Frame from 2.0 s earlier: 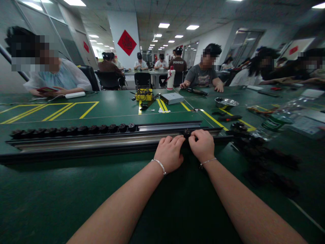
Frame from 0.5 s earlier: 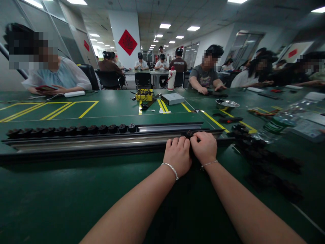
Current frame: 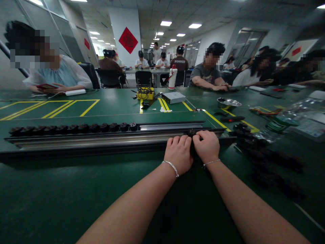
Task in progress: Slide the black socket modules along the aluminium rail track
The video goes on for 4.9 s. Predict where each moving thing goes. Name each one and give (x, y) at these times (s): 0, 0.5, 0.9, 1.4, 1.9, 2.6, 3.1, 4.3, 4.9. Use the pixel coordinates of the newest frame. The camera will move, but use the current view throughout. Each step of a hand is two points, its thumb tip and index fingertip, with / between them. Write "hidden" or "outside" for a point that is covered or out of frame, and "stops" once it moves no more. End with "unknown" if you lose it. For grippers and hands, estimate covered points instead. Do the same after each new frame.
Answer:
black socket module: (192, 133) (193, 133) (194, 132) (194, 132) (194, 132) (194, 133) (197, 132) (199, 132) (200, 132)
left hand: (191, 155)/(192, 140) (192, 155)/(193, 140) (192, 156)/(194, 139) (192, 155)/(194, 139) (196, 150)/(195, 142) (196, 151)/(194, 141) (197, 152)/(197, 140) (200, 155)/(201, 139) (199, 154)/(201, 139)
right hand: (198, 136)/(195, 138) (199, 136)/(196, 138) (200, 135)/(197, 138) (201, 135)/(197, 137) (200, 136)/(195, 138) (200, 137)/(196, 138) (201, 137)/(199, 140) (205, 136)/(202, 139) (205, 136)/(202, 138)

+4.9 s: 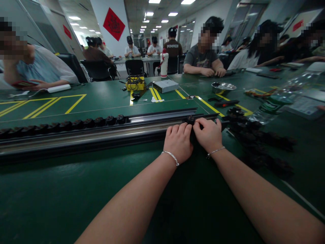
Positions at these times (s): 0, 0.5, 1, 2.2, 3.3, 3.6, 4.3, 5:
black socket module: (191, 119) (192, 119) (192, 119) (194, 120) (195, 119) (195, 119) (197, 119) (199, 120)
right hand: (196, 123)/(194, 126) (197, 123)/(195, 126) (197, 123)/(195, 126) (199, 123)/(197, 126) (200, 123)/(199, 125) (201, 123)/(199, 126) (203, 123)/(200, 126) (195, 121)/(199, 120)

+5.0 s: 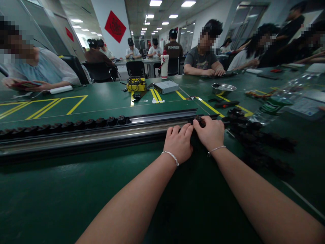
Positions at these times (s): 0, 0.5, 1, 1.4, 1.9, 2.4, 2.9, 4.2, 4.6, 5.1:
black socket module: (200, 121) (200, 120) (200, 120) (201, 120) (202, 121) (201, 121) (203, 120) (205, 121) stops
right hand: (195, 121)/(199, 121) (196, 122)/(200, 124) (196, 121)/(200, 123) (197, 122)/(201, 124) (197, 121)/(202, 122) (198, 121)/(202, 121) (199, 121)/(203, 121) (199, 120)/(204, 121) (201, 121)/(206, 116) (202, 120)/(203, 116)

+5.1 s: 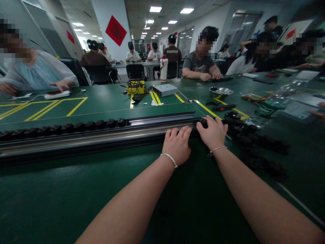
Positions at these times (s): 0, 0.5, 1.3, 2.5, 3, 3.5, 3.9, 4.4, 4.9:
black socket module: (204, 123) (204, 122) (205, 123) (208, 122) (208, 122) (209, 122) stops
right hand: (199, 123)/(201, 119) (200, 123)/(202, 119) (201, 123)/(203, 120) (203, 123)/(206, 118) (203, 123)/(206, 118) (204, 123)/(206, 118) (205, 122)/(207, 119) stops

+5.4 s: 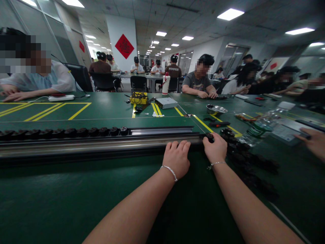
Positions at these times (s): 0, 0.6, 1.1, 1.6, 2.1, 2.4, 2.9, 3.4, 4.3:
black socket module: (210, 138) (210, 138) (211, 138) (212, 138) (212, 138) (213, 138) (213, 138) (215, 138) (217, 137)
right hand: (206, 138)/(207, 135) (206, 138)/(208, 135) (207, 137)/(207, 135) (208, 138)/(209, 135) (208, 138)/(209, 135) (208, 138)/(210, 135) (209, 138)/(211, 135) (211, 138)/(212, 135) (212, 138)/(216, 133)

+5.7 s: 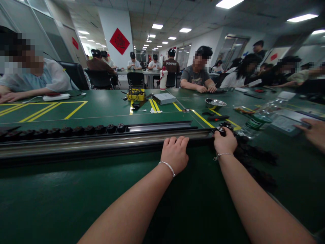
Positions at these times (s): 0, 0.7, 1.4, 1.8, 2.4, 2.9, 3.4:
long black aluminium rail track: (114, 146) (114, 146) (114, 146) (112, 146) (109, 145) (93, 126) (83, 112)
aluminium rail with a row of black sockets: (104, 130) (104, 130) (104, 130) (104, 130) (104, 130) (102, 133) (101, 137)
left hand: (186, 152)/(190, 140) (185, 151)/(189, 141) (176, 148)/(176, 144) (142, 151)/(140, 146) (131, 149)/(134, 150) (124, 130)/(124, 132) (122, 118)/(123, 118)
right hand: (216, 132)/(222, 128) (223, 135)/(227, 130) (220, 135)/(224, 129) (214, 132)/(222, 128) (188, 149)/(184, 145) (140, 145)/(135, 134) (136, 141)/(139, 139)

